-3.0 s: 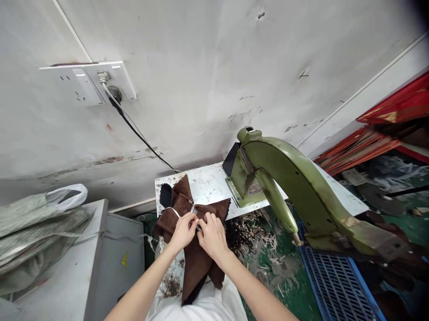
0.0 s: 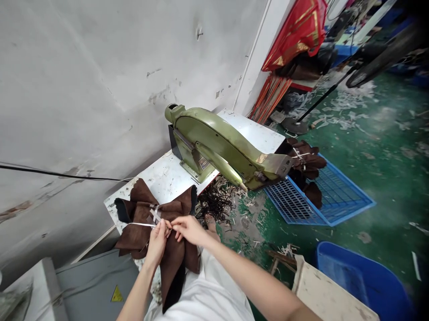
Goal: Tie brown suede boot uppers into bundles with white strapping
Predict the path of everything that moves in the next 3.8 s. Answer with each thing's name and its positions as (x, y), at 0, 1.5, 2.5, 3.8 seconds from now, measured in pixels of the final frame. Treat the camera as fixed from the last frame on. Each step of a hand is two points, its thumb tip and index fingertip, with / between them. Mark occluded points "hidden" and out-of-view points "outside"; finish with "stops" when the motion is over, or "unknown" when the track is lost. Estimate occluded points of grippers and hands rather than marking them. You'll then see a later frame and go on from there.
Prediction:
bundle of brown suede boot uppers: (163, 234) (161, 241) (159, 240) (140, 235)
white strap: (161, 226) (169, 236) (171, 229) (138, 232)
left hand: (164, 220)/(170, 228) (172, 231)/(174, 232) (167, 229)/(168, 232) (124, 237)/(128, 234)
right hand: (171, 221)/(168, 225) (172, 236)/(171, 233) (173, 227)/(174, 230) (124, 223)/(128, 221)

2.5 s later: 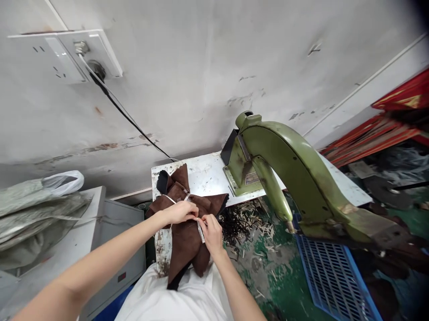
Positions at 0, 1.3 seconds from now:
bundle of brown suede boot uppers: (186, 223) (173, 209)
white strap: (198, 220) (173, 205)
left hand: (198, 218)/(197, 221) (160, 202)/(163, 202)
right hand: (201, 220)/(200, 223) (162, 192)/(165, 192)

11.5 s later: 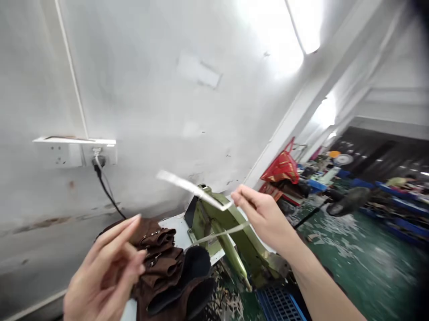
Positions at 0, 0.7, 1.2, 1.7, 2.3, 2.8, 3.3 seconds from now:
white strap: (218, 205) outside outside outside outside outside outside
left hand: (144, 254)/(138, 220) outside outside outside outside outside outside

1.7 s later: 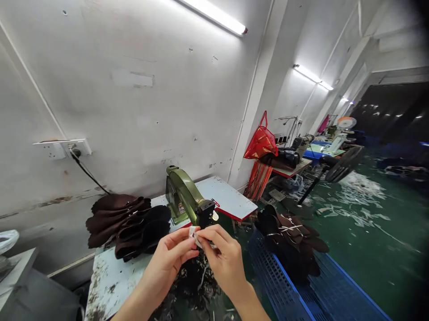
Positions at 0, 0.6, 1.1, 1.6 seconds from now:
white strap: (196, 235) (183, 244) (205, 264) (216, 287)
left hand: (197, 239)/(197, 230) (180, 239)/(181, 243) (205, 258)/(208, 277) (218, 277)/(221, 282)
right hand: (201, 239)/(193, 239) (190, 248)/(187, 240) (208, 265)/(204, 267) (220, 286)/(219, 285)

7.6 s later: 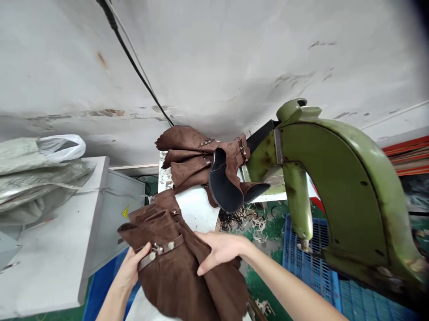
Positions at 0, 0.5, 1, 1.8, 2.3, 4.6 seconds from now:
small stack of brown suede boot uppers: (178, 263) (180, 230) (179, 236) (182, 229) (187, 226) outside
left hand: (151, 243)/(150, 234) (164, 220)/(163, 219) (155, 224)/(155, 231) (186, 234)/(182, 213) (182, 232)/(177, 210) (74, 302)/(80, 281)
right hand: (201, 275)/(187, 244) (197, 225)/(195, 215) (185, 236)/(188, 221) (205, 188)/(203, 190) (237, 152)/(232, 158) unknown

